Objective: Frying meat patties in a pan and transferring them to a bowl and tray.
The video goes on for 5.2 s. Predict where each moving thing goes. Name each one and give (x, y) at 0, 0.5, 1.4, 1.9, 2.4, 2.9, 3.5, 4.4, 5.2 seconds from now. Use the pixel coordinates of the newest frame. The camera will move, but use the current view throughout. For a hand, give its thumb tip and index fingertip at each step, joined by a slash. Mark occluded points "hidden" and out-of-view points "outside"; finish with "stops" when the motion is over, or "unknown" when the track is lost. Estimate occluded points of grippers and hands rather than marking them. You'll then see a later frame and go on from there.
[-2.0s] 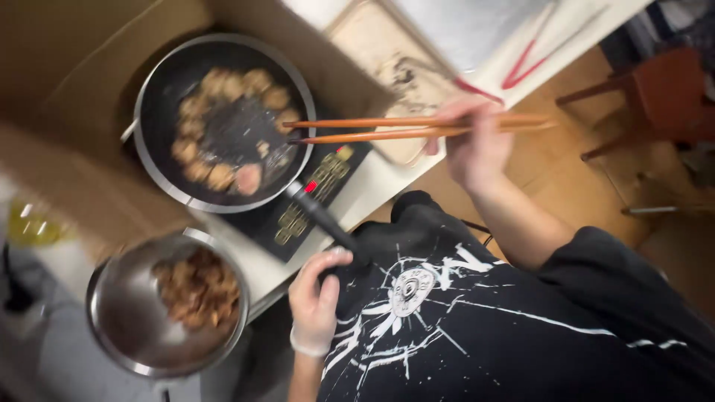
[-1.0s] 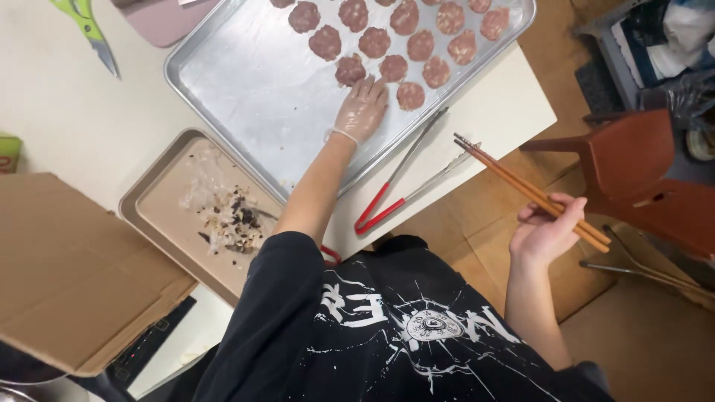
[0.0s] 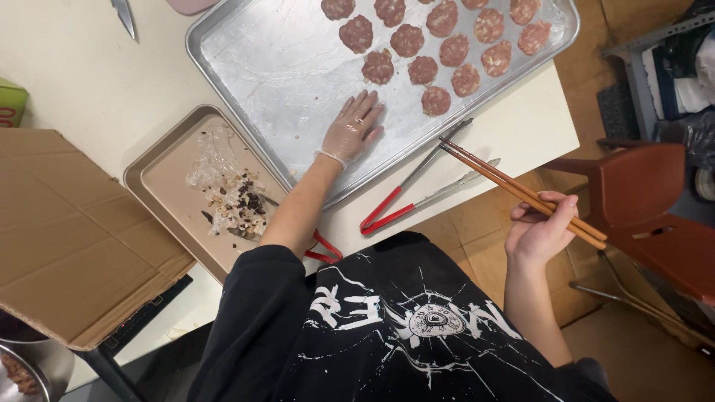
pair of long wooden chopsticks: (523, 192) (522, 194) (521, 192) (510, 179) (490, 166) (321, 170) (344, 232) outside (9, 319)
pink raw meat patty: hidden hidden hidden (345, 120) (310, 182) (101, 379) (70, 275) (86, 265) (86, 265)
left hand: (379, 128)/(384, 107) (374, 116)/(385, 97) (378, 126)/(369, 91) (352, 132)/(362, 113) (294, 172)/(306, 155) (89, 388)/(97, 370) (61, 293)/(56, 271) outside outside
right hand: (578, 201)/(551, 200) (576, 203)/(549, 202) (576, 201)/(549, 200) (566, 184)/(539, 186) (549, 164)/(520, 168) (361, 162)/(348, 170) (383, 246)/(368, 241) outside (15, 327)/(13, 318)

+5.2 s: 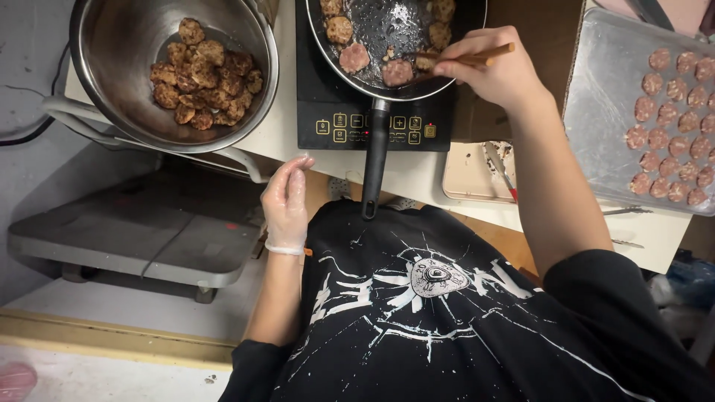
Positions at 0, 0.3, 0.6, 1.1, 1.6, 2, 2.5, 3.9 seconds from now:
pair of long wooden chopsticks: (464, 61) (461, 60) (470, 53) (440, 48) (434, 50) (439, 51) (465, 66) (665, 132)
pink raw meat patty: (397, 73) (397, 73) (397, 73) (397, 73) (390, 64) (398, 68) (419, 63) (419, 63)
left hand: (299, 171)/(305, 159) (300, 172)/(306, 160) (297, 173)/(303, 162) (296, 177)/(302, 165) (297, 178)/(302, 165) (296, 177)/(301, 164) (301, 173)/(307, 163) (357, 185)/(364, 178)
right hand: (439, 67)/(445, 60) (446, 33)/(447, 58) (472, 29)/(463, 50) (436, 34)/(437, 48) (427, 34)/(429, 52) (430, 34)/(433, 53) (466, 47)/(465, 65) outside

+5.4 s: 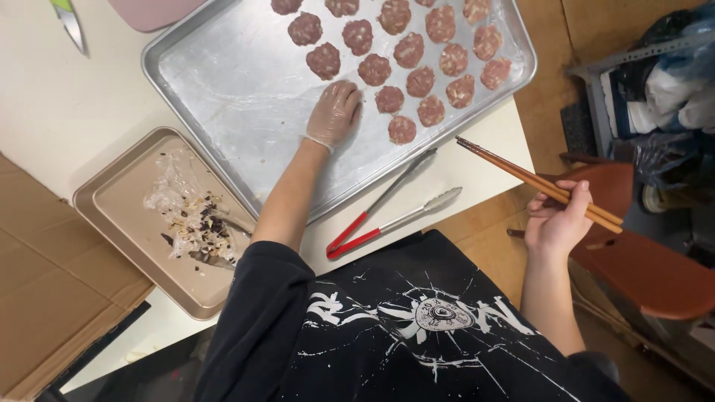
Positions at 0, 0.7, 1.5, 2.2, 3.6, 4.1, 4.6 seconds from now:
pair of long wooden chopsticks: (538, 184) (532, 171) (531, 163) (331, 180) outside (23, 367) (6, 372)
pink raw meat patty: (344, 95) (333, 112) (319, 134) outside outside outside outside
left hand: (358, 107)/(359, 92) (368, 110)/(370, 87) (288, 118)/(306, 103) outside outside/(118, 387) (87, 384)/(111, 371) (82, 392)/(105, 376)
right hand: (589, 186)/(565, 188) (578, 167)/(557, 172) (582, 158)/(559, 165) (371, 168)/(355, 187) outside (7, 364)/(25, 360) outside/(10, 366)

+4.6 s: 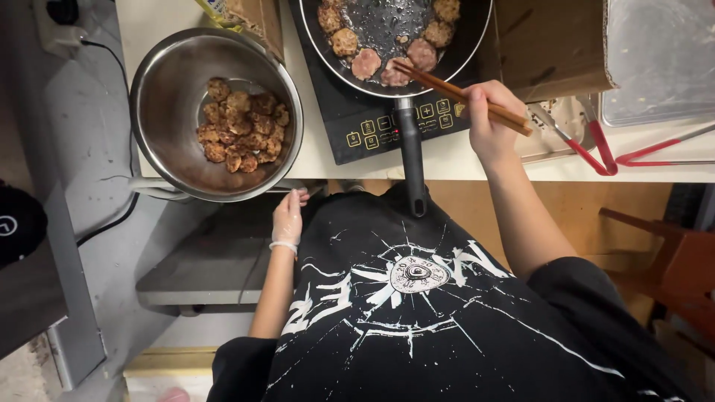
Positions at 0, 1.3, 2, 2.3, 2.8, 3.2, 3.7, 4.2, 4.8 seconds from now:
pair of long wooden chopsticks: (461, 97) outside outside outside (424, 6) outside outside (400, 18) outside
left hand: (294, 191)/(304, 191) (288, 194)/(300, 198) (283, 207)/(295, 211) (283, 216)/(294, 219) stops
right hand: (474, 87)/(464, 95) outside outside outside (408, 28)/(409, 15) outside outside (393, 44)/(391, 32) outside

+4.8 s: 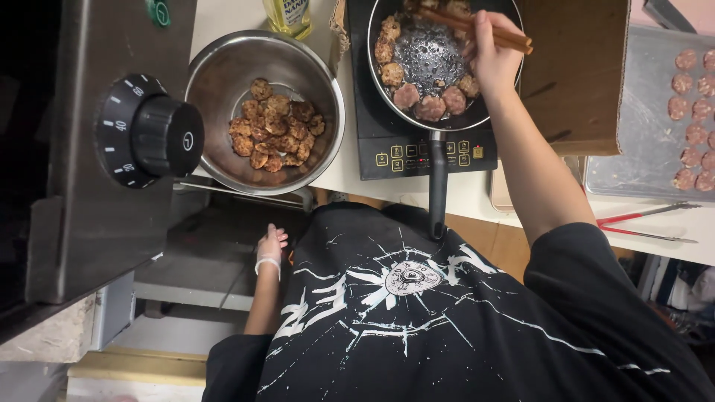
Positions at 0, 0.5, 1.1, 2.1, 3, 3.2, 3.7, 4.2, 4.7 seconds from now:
pair of long wooden chopsticks: (474, 27) (435, 75) (466, 60) (511, 123) (496, 57) (499, 48) (514, 20) (505, 20) (498, 48)
browned meat patty: (469, 30) (469, 30) (469, 30) (469, 30) (469, 30) (460, 26) (454, 18) (453, 23) (462, 23)
left hand: (272, 224)/(284, 229) (269, 221)/(281, 228) (269, 224)/(281, 230) (315, 198)/(311, 217) (283, 225)/(292, 239) stops
right hand: (482, 15)/(473, 20) (424, 89)/(424, 80) (457, 62)/(460, 58) (526, 114)/(519, 117) (491, 53)/(491, 52) (490, 40)/(492, 45) (539, 2)/(537, 11) (552, 1)/(548, 4) (494, 39)/(494, 40)

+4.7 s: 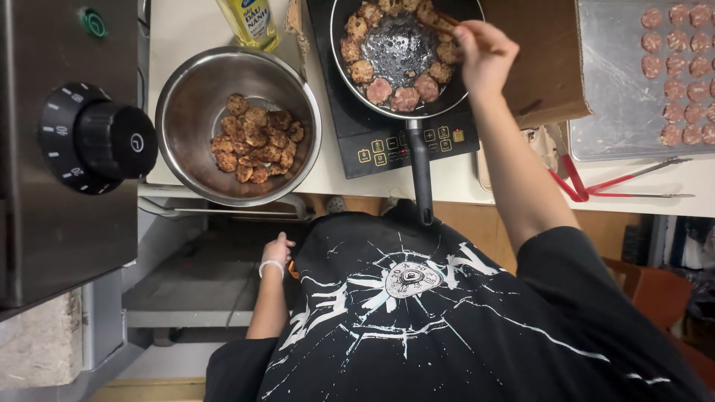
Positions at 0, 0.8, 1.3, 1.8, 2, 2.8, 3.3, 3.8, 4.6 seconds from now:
pair of long wooden chopsticks: (467, 33) (480, 47) (491, 42) (454, 65) (452, 61) (493, 51) (497, 46) (483, 52) (471, 14)
browned meat patty: (427, 13) (440, 25) (440, 25) (432, 22) (435, 22) (411, 32) (431, 24) stops
left hand: (282, 231)/(293, 244) (275, 228)/(285, 241) (272, 253)/(285, 264) (275, 232)/(288, 241) (281, 236)/(294, 247) (281, 247)/(294, 257) stops
right hand: (462, 25)/(463, 26) (479, 36)/(480, 35) (488, 28)/(487, 35) (447, 64)/(454, 61) (436, 76)/(444, 68) (544, 28)/(516, 48) (525, 25)/(502, 45) (487, 45)/(482, 51) outside/(470, 15)

